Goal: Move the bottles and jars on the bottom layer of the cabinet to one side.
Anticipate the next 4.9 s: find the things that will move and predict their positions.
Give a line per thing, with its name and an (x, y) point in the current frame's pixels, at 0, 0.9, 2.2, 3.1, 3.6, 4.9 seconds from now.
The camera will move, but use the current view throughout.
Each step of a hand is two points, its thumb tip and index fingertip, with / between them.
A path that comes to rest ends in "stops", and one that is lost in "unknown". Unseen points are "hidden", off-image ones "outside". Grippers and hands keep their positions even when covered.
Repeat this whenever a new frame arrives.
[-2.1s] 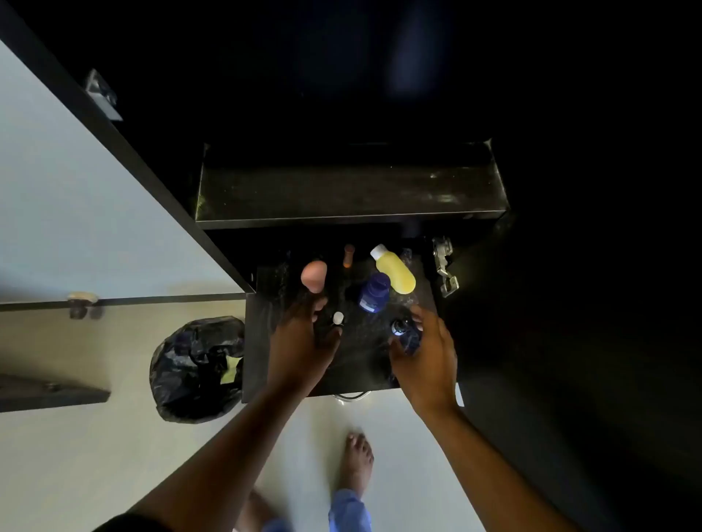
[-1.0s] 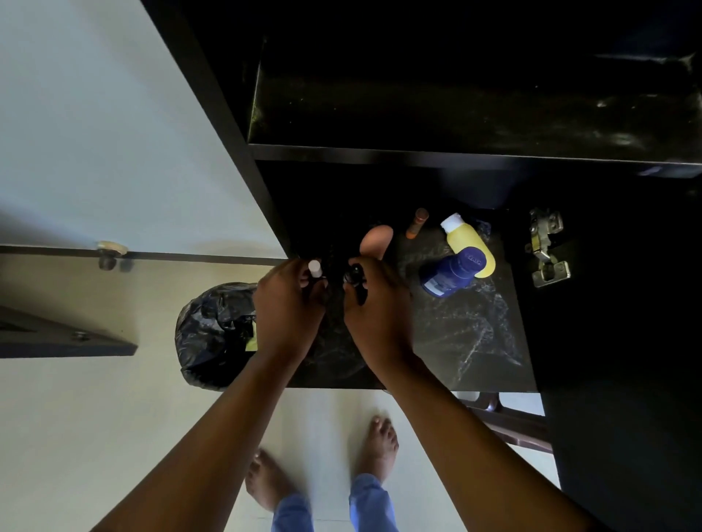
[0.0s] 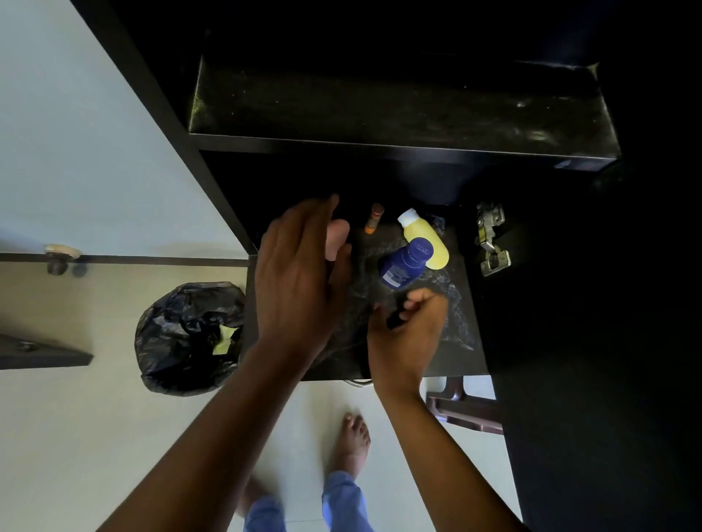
peach pink squeeze bottle: (336, 237) (340, 265) (269, 282) hidden hidden (268, 288)
blue lotion bottle: (406, 263) (388, 280) (308, 283) hidden hidden (305, 287)
small orange tube: (374, 218) (374, 218) (374, 218) hidden hidden (274, 319)
yellow bottle with white cap: (424, 238) (424, 238) (424, 238) (419, 233) (424, 238) (312, 331)
left hand: (341, 243)/(327, 202) (339, 272)/(343, 264) (274, 301)/(276, 260) (410, 202)/(401, 186) (426, 197)/(416, 177) (269, 342)/(281, 328)
right hand: (382, 309)/(405, 299) (371, 298)/(386, 283) (320, 315)/(325, 276) (420, 243)/(436, 220) (417, 248)/(439, 239) (304, 337)/(315, 309)

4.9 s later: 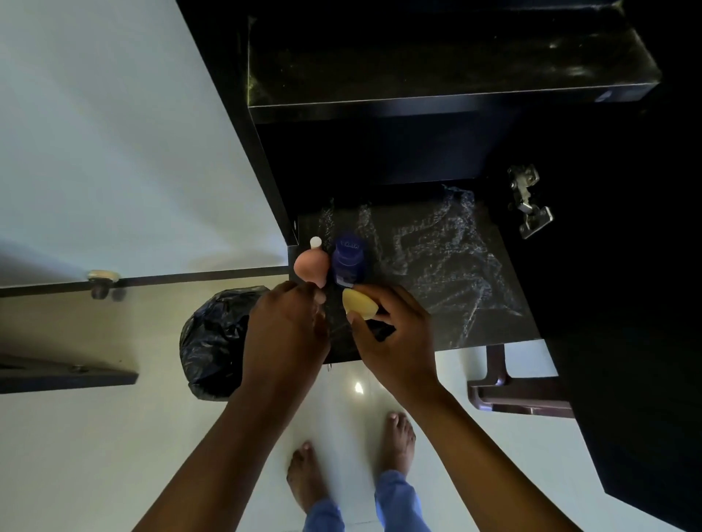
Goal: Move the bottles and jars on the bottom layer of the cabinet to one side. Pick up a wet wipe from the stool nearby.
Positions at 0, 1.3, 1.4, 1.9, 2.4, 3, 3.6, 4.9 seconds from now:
left hand: (316, 321)/(326, 307) (320, 298)/(323, 311) (320, 298)/(322, 310) (364, 361)/(360, 348) unknown
right hand: (351, 311)/(358, 284) (346, 315)/(358, 287) (346, 315)/(358, 287) (419, 321)/(433, 283) unknown

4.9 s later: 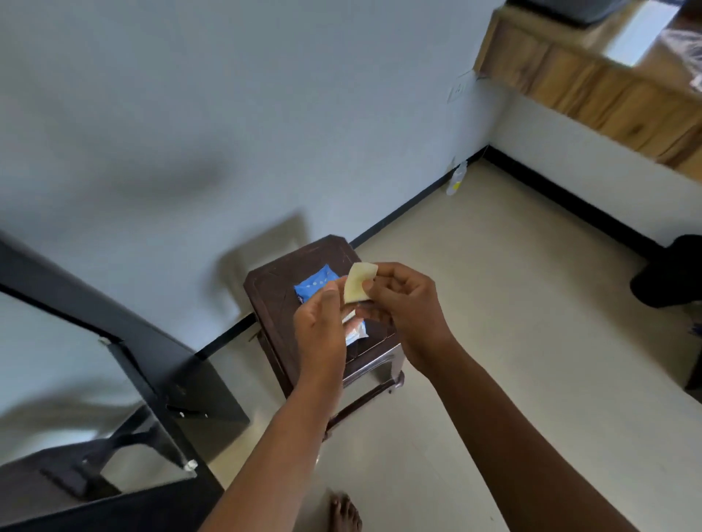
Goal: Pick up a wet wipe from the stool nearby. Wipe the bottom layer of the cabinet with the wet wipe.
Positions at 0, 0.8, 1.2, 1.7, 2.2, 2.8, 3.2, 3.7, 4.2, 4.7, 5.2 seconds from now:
pale yellow wet wipe: (360, 282) outside outside outside (53, 397) (64, 366) (40, 370) (59, 352) (59, 331) (29, 353) (36, 348)
left hand: (333, 288)/(353, 283) outside outside outside (33, 433)/(6, 400) (57, 449)/(2, 414) (50, 437)/outside (56, 441)/outside (55, 447)/outside (59, 452)/outside (61, 466)/outside
right hand: (369, 286)/(363, 274) outside outside outside (68, 402)/(61, 399) (63, 403)/(65, 376) (16, 403)/(46, 387) (26, 383)/(63, 352) (30, 357)/(73, 347) (16, 384)/(34, 355) (28, 379)/(29, 349)

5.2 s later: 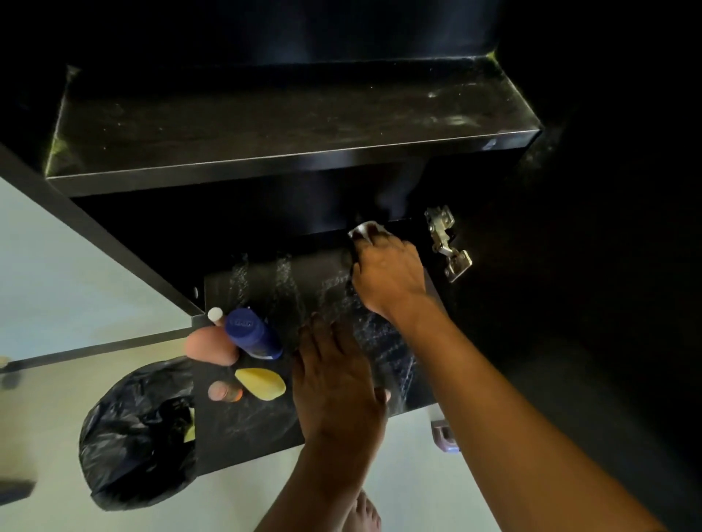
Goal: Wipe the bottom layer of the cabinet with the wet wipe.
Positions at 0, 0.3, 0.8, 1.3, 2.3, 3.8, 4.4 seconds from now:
pale yellow wet wipe: (370, 235) (401, 301) (422, 317) (418, 349) (415, 356) (351, 308) (329, 273)
left hand: (396, 385)/(333, 314) (397, 397)/(331, 325) (404, 383)/(347, 303) (398, 390)/(347, 316) (385, 435)/(343, 347) (354, 413)/(344, 359) (379, 491)/(346, 409)
right hand: (355, 264)/(356, 232) (375, 344)/(390, 293) (396, 370)/(405, 302) (416, 419)/(405, 350) (422, 449)/(402, 373) (342, 356)/(339, 327) (343, 302)/(317, 278)

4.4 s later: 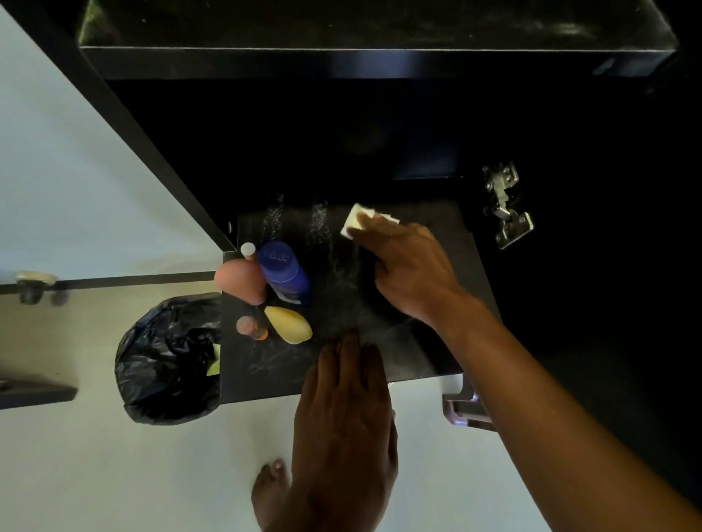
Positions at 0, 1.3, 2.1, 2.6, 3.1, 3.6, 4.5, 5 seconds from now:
pale yellow wet wipe: (366, 224) (321, 224) (273, 198) (360, 294) (371, 272) (436, 260) (374, 313) (360, 347)
left hand: (393, 447)/(368, 364) (375, 435)/(353, 355) (372, 429)/(353, 352) (377, 432)/(352, 354) (362, 463)/(329, 376) (351, 454)/(327, 376) (321, 460)/(290, 379) (287, 460)/(256, 382)
right hand: (378, 255)/(353, 228) (337, 260)/(310, 227) (298, 225)/(267, 199) (380, 338)/(352, 302) (389, 333)/(364, 284) (423, 299)/(425, 253) (372, 381)/(363, 324) (352, 415)/(354, 358)

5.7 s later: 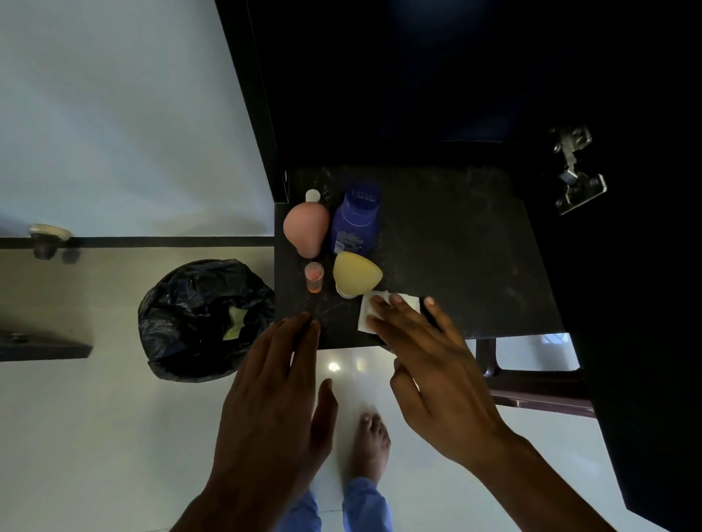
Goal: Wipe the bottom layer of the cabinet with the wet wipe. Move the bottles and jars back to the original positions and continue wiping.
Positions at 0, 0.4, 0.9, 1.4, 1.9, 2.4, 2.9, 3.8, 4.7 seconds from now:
peach pink squeeze bottle: (306, 228) (306, 228) (306, 228) (306, 228) (306, 228) (306, 228) (306, 228) (307, 226) (487, 202)
blue lotion bottle: (356, 219) (356, 219) (356, 219) (356, 219) (356, 219) (356, 219) (356, 219) (356, 219) (552, 207)
small orange tube: (314, 276) (314, 276) (312, 276) (346, 296) (476, 214) (476, 177) stops
yellow bottle with white cap: (355, 274) (355, 274) (347, 269) (402, 269) (521, 195) (529, 172) stops
left hand: (330, 394)/(309, 329) (313, 303)/(298, 276) (321, 283)/(320, 280) (355, 309)/(352, 285) (480, 220)/(485, 205) (474, 186)/(465, 173) (459, 255)/(478, 231) (316, 243)/(290, 222) (491, 218)/(474, 197)
right hand: (393, 360)/(371, 320) (380, 302)/(399, 274) (339, 283)/(358, 267) (389, 286)/(406, 260) (497, 210)/(522, 196) (509, 185)/(527, 181) (500, 254)/(523, 241) (338, 241)/(362, 210) (518, 221)/(557, 206)

